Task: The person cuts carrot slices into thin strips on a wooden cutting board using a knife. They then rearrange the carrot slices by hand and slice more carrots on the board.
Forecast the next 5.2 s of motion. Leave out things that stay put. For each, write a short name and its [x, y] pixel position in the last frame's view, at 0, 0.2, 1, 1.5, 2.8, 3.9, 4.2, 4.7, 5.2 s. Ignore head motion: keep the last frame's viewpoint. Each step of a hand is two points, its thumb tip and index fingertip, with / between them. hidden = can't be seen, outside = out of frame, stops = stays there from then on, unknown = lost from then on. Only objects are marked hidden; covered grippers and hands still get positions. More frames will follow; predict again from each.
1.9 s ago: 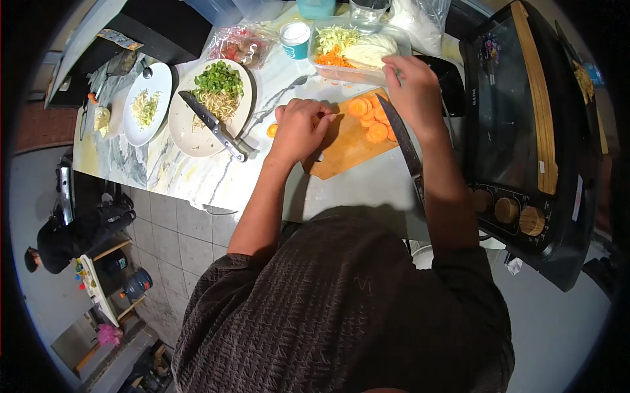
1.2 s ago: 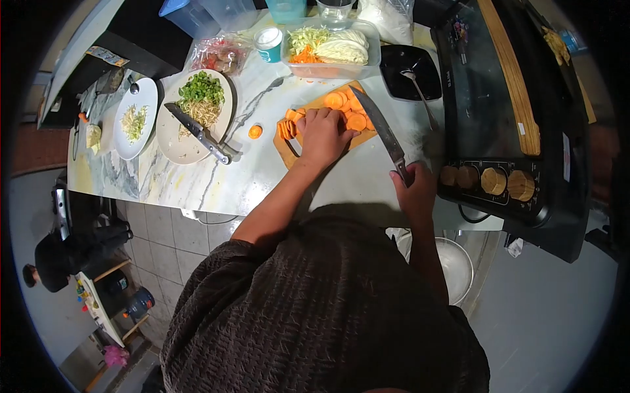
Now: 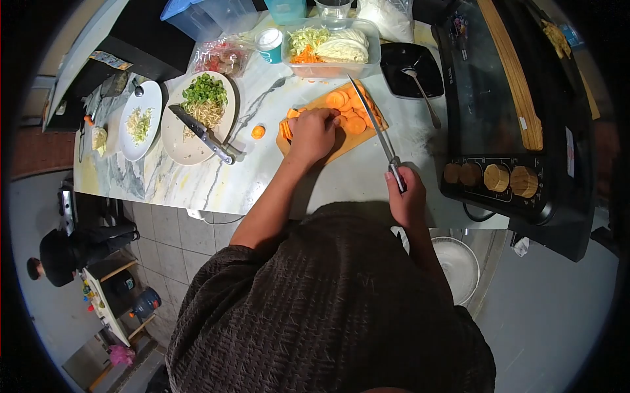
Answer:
large kitchen knife: [381, 136] [382, 136] [354, 145] [354, 145] [346, 139] [343, 137] [342, 135] [343, 136] [348, 137]
small stack of carrot slices: hidden [333, 115] [325, 136] hidden [330, 128] stops
left hand: [336, 122]/[337, 119] [335, 118]/[332, 112] [325, 138]/[322, 133] [323, 138]/[309, 144] [330, 128]/[320, 138] [331, 128]/[326, 144] stops
right hand: [389, 174]/[394, 175] [389, 174]/[394, 176] [371, 178]/[374, 184] [366, 177]/[370, 188] [357, 168]/[363, 178] [349, 166]/[356, 175] [348, 166]/[356, 176] [347, 163]/[355, 173] [355, 166]/[363, 176]

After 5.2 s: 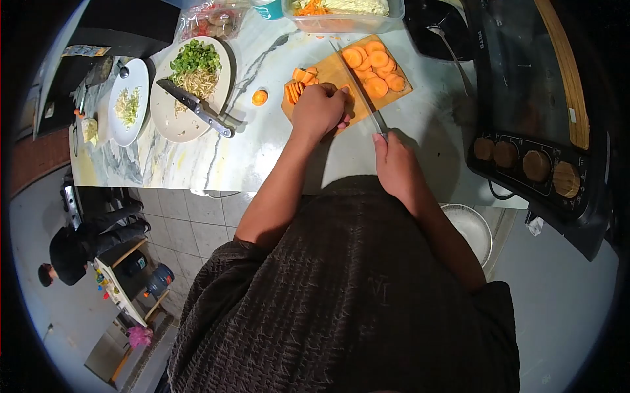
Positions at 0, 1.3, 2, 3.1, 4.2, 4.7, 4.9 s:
large kitchen knife: [367, 101] [360, 99] [362, 100] [357, 99] [364, 103] [359, 96] [357, 92]
right hand: [376, 135]/[384, 146] [367, 132]/[378, 143] [373, 135]/[380, 145] [365, 135]/[376, 145] [369, 135]/[380, 141] [365, 130]/[378, 135] [363, 133]/[376, 140]

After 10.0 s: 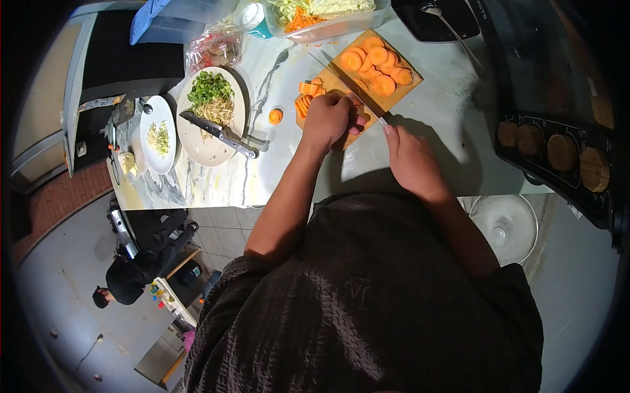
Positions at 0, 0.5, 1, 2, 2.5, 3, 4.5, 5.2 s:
large kitchen knife: [364, 98] [363, 97] [362, 95] [381, 118] [360, 95] [376, 106] [366, 101] [366, 102]
right hand: [388, 127]/[394, 141] [387, 126]/[393, 140] [381, 125]/[389, 137] [402, 147]/[410, 158] [378, 119]/[389, 129] [396, 135]/[405, 144] [388, 129]/[397, 143] [388, 130]/[396, 142]

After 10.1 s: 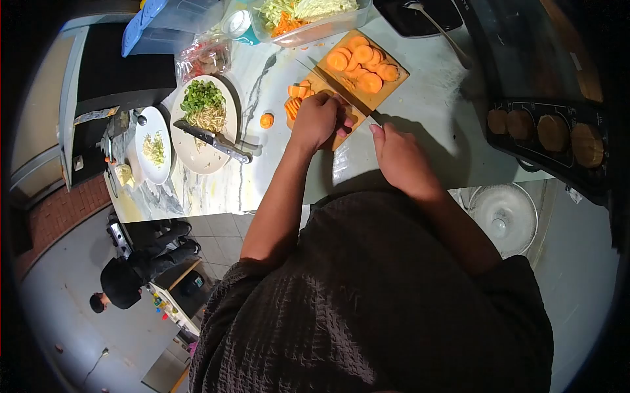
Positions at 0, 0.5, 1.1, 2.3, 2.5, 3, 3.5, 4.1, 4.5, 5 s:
large kitchen knife: [351, 100] [349, 100] [365, 106] [356, 102] [355, 102] [352, 103] [348, 98] [372, 111] [368, 106] [361, 102]
right hand: [374, 127]/[385, 138] [371, 123]/[382, 133] [385, 132]/[395, 142] [375, 131]/[385, 141] [375, 131]/[386, 142] [373, 132]/[385, 143] [368, 124]/[379, 135] [391, 140]/[400, 149] [387, 134]/[395, 144] [381, 129]/[390, 141]

